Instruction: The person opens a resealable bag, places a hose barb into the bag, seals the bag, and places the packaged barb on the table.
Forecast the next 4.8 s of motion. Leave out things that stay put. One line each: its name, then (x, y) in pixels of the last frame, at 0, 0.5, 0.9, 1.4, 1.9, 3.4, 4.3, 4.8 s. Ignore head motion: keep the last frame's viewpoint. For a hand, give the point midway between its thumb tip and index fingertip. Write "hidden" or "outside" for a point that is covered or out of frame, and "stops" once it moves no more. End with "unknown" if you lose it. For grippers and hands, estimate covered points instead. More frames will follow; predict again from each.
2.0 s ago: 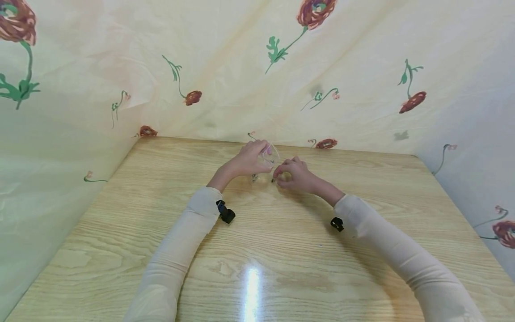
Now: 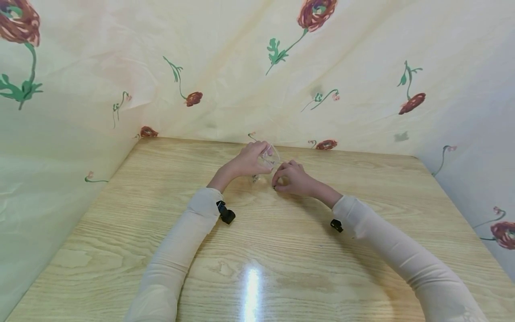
small metal hose barb: (274, 187) (275, 188) (276, 188) (278, 187) (278, 185) (280, 182) (281, 180) (282, 177)
right hand: (282, 188) (284, 189) (285, 189) (287, 188) (288, 186) (290, 183) (292, 180) (292, 176)

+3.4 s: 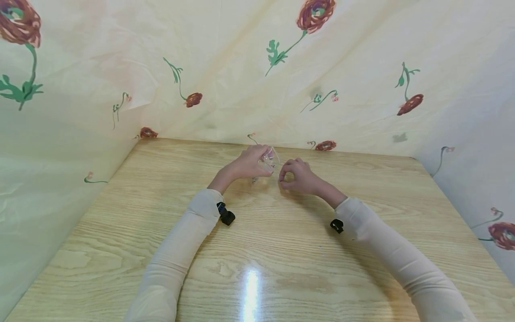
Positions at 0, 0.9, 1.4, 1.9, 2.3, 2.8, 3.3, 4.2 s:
small metal hose barb: (279, 182) (281, 181) (281, 177) (283, 171) (287, 165) (289, 156) (288, 150) (276, 156)
right hand: (290, 184) (291, 181) (291, 177) (293, 171) (296, 165) (298, 157) (298, 152) (287, 157)

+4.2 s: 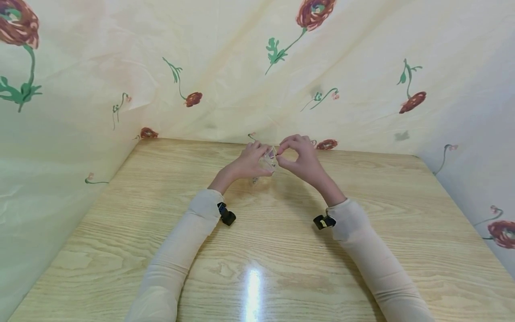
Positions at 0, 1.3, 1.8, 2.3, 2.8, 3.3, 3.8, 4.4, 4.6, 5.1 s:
left hand: (280, 162) (280, 162) (280, 161) (277, 159) (276, 156) (277, 155) (277, 155) (272, 148) (269, 146) (267, 144)
right hand: (287, 156) (283, 158) (284, 158) (282, 159) (281, 162) (283, 161) (289, 155) (297, 146) stops

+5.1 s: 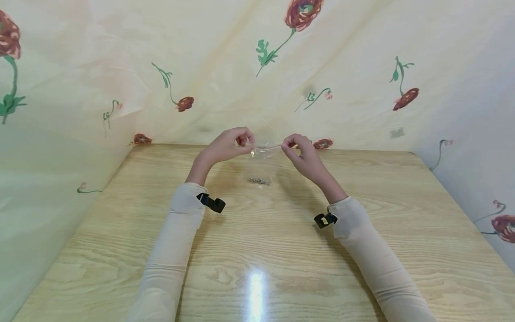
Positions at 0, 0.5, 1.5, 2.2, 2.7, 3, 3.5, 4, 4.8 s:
left hand: (261, 147) (263, 146) (262, 146) (281, 150) stops

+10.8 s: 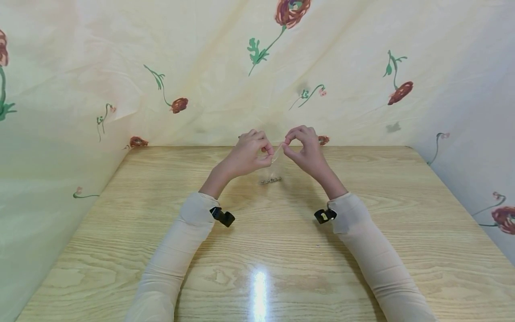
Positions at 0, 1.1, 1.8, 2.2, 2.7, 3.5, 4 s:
right hand: (293, 146) (298, 143) (301, 142) stops

